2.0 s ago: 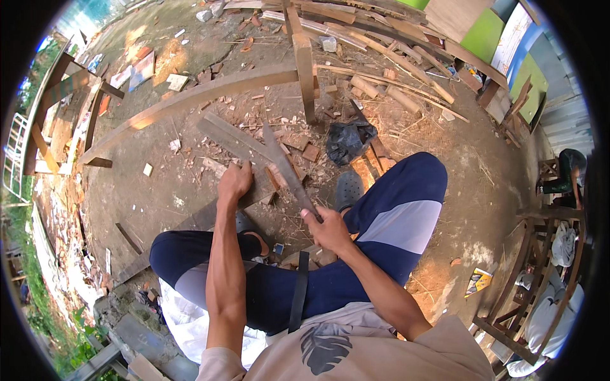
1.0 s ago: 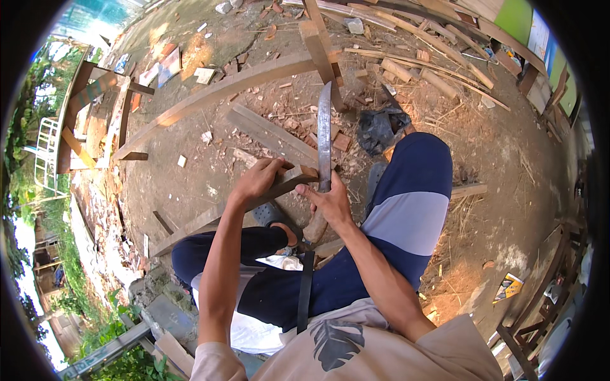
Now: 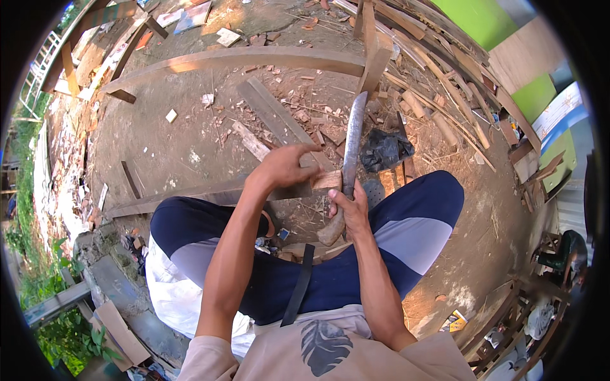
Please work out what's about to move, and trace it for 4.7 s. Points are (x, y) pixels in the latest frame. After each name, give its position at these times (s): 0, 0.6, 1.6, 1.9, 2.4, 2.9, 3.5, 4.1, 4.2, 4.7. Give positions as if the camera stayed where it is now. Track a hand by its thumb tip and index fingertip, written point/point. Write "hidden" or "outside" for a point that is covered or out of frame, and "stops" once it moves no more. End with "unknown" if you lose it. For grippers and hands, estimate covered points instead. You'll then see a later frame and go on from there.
machete with wooden handle: (350, 164) (365, 172) (370, 183) (359, 179) (367, 183) (356, 176) (384, 157) (357, 173) (350, 177) (373, 170)
long wooden plank with notched end: (217, 195) (224, 191) (233, 191) (236, 190) (233, 188) (209, 195) (230, 192) (217, 187) stops
left hand: (323, 168)/(315, 155) (309, 154)/(292, 162) (313, 153)/(297, 161) (310, 153)/(295, 161) (302, 152)/(288, 157) (283, 154)/(273, 160) (325, 140)/(309, 157) (306, 147)/(288, 158) (307, 148)/(289, 159) (311, 154)/(293, 163)
right hand: (330, 191)/(335, 178) (356, 195)/(354, 200) (360, 208)/(357, 214) (347, 209)/(347, 215) (356, 207)/(354, 214) (341, 200)/(345, 205) (364, 168)/(371, 170) (354, 202)/(349, 205) (352, 203)/(348, 208) (356, 198)/(354, 208)

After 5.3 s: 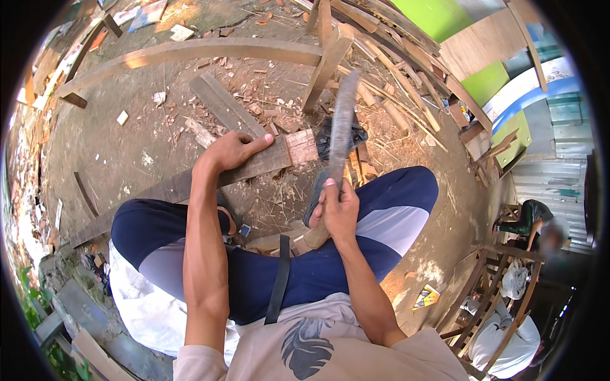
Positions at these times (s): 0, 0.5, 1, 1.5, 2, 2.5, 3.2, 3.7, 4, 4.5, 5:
machete with wooden handle: (337, 154) (299, 164) (328, 157) (309, 166) (303, 171) (327, 162) (337, 147) (303, 165) (304, 166) (305, 165) (329, 159)
left hand: (271, 140)/(250, 152) (272, 142)/(253, 154) (273, 143)/(251, 155) (273, 145)/(253, 156) (274, 146)/(253, 156) (267, 145)/(251, 154) (260, 140)/(241, 155) (258, 139)/(239, 156) (257, 138)/(240, 153) (253, 133)/(243, 147) (253, 133)/(241, 147)
right hand: (323, 182)/(319, 190) (307, 188)/(306, 197) (318, 184)/(315, 194) (316, 186)/(314, 198) (312, 191)/(310, 205) (325, 182)/(322, 196) (322, 177)/(316, 190) (302, 191)/(302, 202) (305, 190)/(307, 205) (303, 190)/(306, 203) (316, 180)/(316, 190)

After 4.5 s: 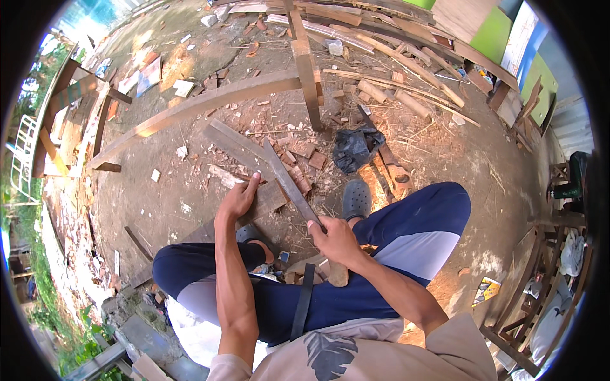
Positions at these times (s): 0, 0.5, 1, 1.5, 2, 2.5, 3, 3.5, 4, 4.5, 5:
machete with wooden handle: (298, 199) (323, 188) (334, 166) (310, 174) (309, 178) (369, 141) (404, 138) (392, 133) stops
long wooden plank with notched end: (205, 234) (208, 230) (215, 227) (222, 223) (223, 221) (224, 222) (239, 225) (232, 228) (222, 246) (212, 256) (205, 242)
left hand: (259, 173)/(258, 184) (261, 172)/(259, 183) (267, 169)/(262, 185) (267, 166)/(263, 184) (268, 166)/(264, 182) (281, 171)/(269, 186) (307, 200)/(287, 204) (294, 183)/(281, 196) (290, 194)/(286, 202) (254, 201)/(252, 202) (187, 245)/(202, 249)
right hand: (311, 219)/(320, 229) (323, 206)/(329, 214) (342, 181)/(348, 190) (322, 194)/(327, 204) (323, 189)/(331, 197) (378, 148)/(383, 152) (405, 146)/(411, 143) (337, 153)/(341, 149) (322, 223)/(306, 193) (322, 225)/(303, 207) (303, 228)/(302, 203)

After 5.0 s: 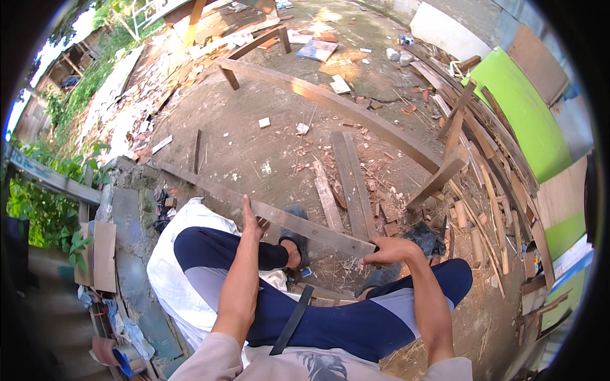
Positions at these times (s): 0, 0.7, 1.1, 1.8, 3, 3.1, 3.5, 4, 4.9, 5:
long wooden plank with notched end: (261, 210) (265, 207) (275, 205) (295, 205) (280, 202) (280, 203) (283, 203) (299, 199) (299, 204) (299, 206)
left hand: (239, 197)/(241, 210) (254, 190)/(270, 191) (256, 194)/(278, 190) (244, 196)/(272, 187) (272, 187)/(285, 189) (273, 189)/(286, 190) (262, 189)/(284, 190) (242, 191)/(274, 177) (300, 200)/(309, 209) (303, 199)/(311, 208)
right hand: (357, 266)/(363, 247) (371, 254)/(377, 230) (370, 244)/(382, 214) (409, 250)/(414, 232) (390, 267)/(403, 254) (389, 265)/(404, 243) (394, 238)/(410, 217) (415, 240)/(420, 231) (360, 244)/(362, 218) (364, 239)/(365, 216)

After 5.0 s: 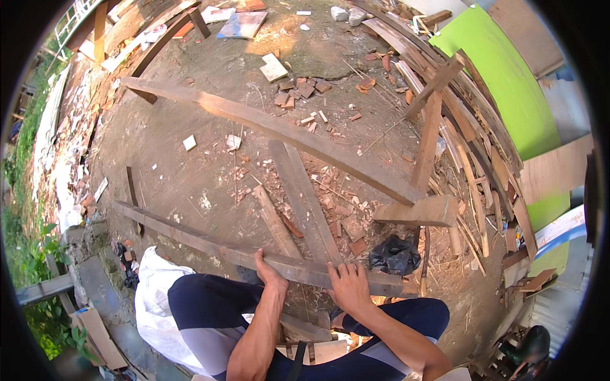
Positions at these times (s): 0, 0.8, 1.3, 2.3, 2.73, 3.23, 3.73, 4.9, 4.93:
long wooden plank with notched end: (255, 260) (172, 276) (168, 163) (328, 57) (333, 51) (325, 50) (331, 45) (310, 43) (306, 42)
left hand: (258, 247)/(270, 248) (211, 276)/(223, 276) (164, 151)/(181, 157) (319, 51)/(324, 60) (332, 46)/(335, 66) (330, 43)/(329, 66) (318, 37)/(316, 47) (322, 40)/(314, 57) (325, 41)/(311, 59)
right hand: (332, 289)/(330, 264) (305, 341)/(306, 309) (260, 182)/(271, 143) (371, 80)/(381, 73) (377, 75)/(389, 71) (379, 80)/(394, 74) (378, 73)/(393, 70) (384, 80)/(397, 73) (386, 81)/(399, 73)

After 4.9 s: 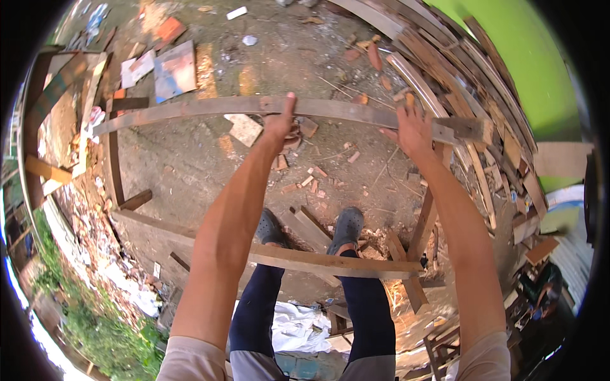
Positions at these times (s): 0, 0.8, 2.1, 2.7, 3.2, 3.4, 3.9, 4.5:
long wooden plank with notched end: (267, 105) (204, 102) (218, 120) (162, 117) (138, 124) (134, 125) (133, 124) (126, 114)
left hand: (290, 98)/(282, 114) (205, 221)/(186, 213) (159, 169)/(170, 181) (106, 139)/(106, 142) (110, 127)/(125, 133) (112, 123)/(130, 128) (115, 119)/(134, 123) (105, 114)/(124, 113)
right hand: (384, 130)/(399, 106) (228, 117)/(223, 91) (253, 120)/(256, 107) (147, 140)/(156, 115) (112, 119)/(139, 107) (105, 125)/(134, 102) (106, 132)/(128, 103) (103, 121)/(126, 103)

